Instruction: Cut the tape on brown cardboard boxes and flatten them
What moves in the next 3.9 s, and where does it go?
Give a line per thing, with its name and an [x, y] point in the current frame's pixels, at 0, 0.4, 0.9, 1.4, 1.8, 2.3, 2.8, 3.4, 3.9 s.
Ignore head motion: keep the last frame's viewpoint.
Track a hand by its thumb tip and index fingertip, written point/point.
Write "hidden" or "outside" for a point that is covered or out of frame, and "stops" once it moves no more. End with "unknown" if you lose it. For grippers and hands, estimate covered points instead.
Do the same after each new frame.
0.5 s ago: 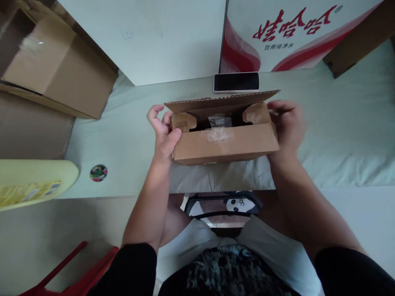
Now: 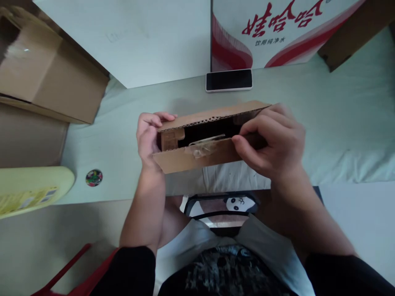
small brown cardboard box with clear tape: [213, 140] [212, 141] [213, 153] [216, 144] [215, 135] stops
white utility knife: hidden hidden hidden [264, 133] [264, 133] hidden hidden [254, 120] [281, 104]
left hand: [151, 125]/[158, 131] [176, 137]/[180, 141] [198, 163]/[201, 139] [198, 150]/[200, 128] [213, 153]/[208, 127] [205, 149]/[212, 130] [202, 146]/[208, 145] [203, 143]/[209, 132] [206, 147]/[209, 132]
right hand: [233, 134]/[240, 143] [242, 122]/[240, 128] [261, 117]/[257, 129] [221, 139]/[237, 106] [221, 135]/[230, 97] [221, 141]/[219, 120] [221, 141]/[217, 120] [253, 123]/[255, 113] [272, 109]/[277, 108]

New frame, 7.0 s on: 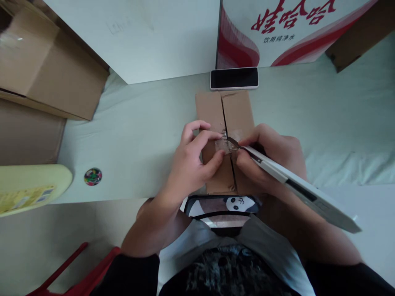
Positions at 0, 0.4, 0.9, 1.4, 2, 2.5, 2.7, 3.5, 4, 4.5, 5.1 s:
white utility knife: [293, 183] [287, 179] [290, 181] [290, 181] [295, 181] [304, 184] [303, 184] [288, 180] [285, 178] [282, 180] [280, 175]
right hand: [240, 152]/[243, 153] [237, 148]/[240, 148] [236, 151]/[240, 150] [236, 150]/[241, 150] [239, 153]/[243, 152] [240, 155]/[244, 155] [241, 155]/[244, 155] [239, 149]/[243, 147] [236, 148]/[239, 144] [236, 148]/[237, 145] [236, 144]/[233, 142]

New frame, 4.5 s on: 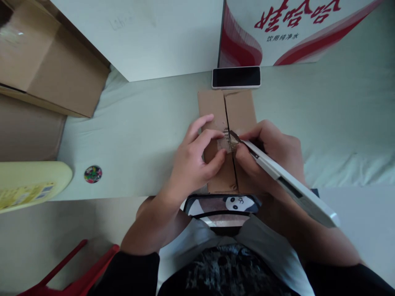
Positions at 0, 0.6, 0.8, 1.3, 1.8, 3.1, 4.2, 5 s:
white utility knife: [284, 179] [282, 174] [281, 174] [296, 178] [300, 174] hidden hidden hidden

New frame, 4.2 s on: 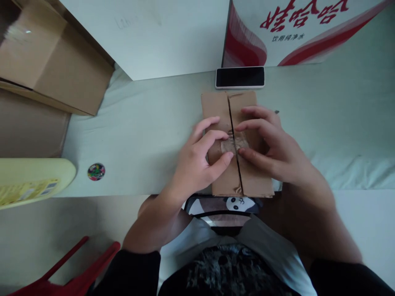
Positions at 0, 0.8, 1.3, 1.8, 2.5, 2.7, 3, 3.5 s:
small brown cardboard box with clear tape: [236, 144] [237, 142] [243, 142] [243, 142] [246, 144] [250, 136] [247, 130] [230, 125]
left hand: [227, 152]/[227, 141] [228, 152]/[229, 131] [225, 148]/[231, 140] [228, 152]/[235, 154] [242, 186]/[233, 172] [245, 200]/[249, 200] [223, 163]/[239, 172] [216, 173]/[217, 147]
right hand: [237, 153]/[232, 131] [263, 162]/[246, 161] [289, 152]/[274, 157] unknown

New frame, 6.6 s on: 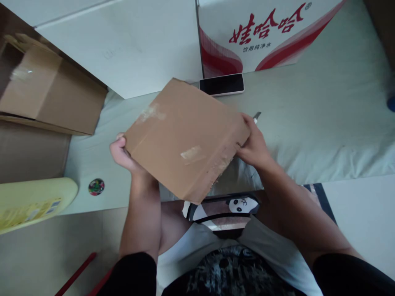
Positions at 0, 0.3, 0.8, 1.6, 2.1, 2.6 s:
small brown cardboard box with clear tape: [184, 138] [190, 137] [186, 137] [177, 94] [179, 98] [200, 98]
left hand: [125, 139]/[125, 145] [124, 141]/[126, 149] [121, 133]/[126, 143] [126, 125]/[149, 119] [135, 120]/[158, 115] [162, 127]/[184, 119]
right hand: [222, 146]/[231, 117] [226, 135]/[236, 122] [243, 124]/[239, 127] [250, 123]/[239, 117] [229, 141]/[230, 123] [199, 157]/[205, 142]

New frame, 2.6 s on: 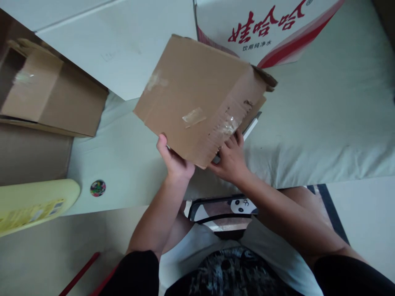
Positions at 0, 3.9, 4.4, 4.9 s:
narrow brown cardboard box with open flaps: [57, 90] [20, 117] outside [139, 199]
left hand: [161, 129]/[183, 120] [65, 168]/[52, 178] [15, 194]/[8, 205] [131, 136]/[130, 136]
right hand: [200, 158]/[205, 143] [51, 139]/[38, 135] [101, 159]/[84, 155] [228, 218]/[221, 224]

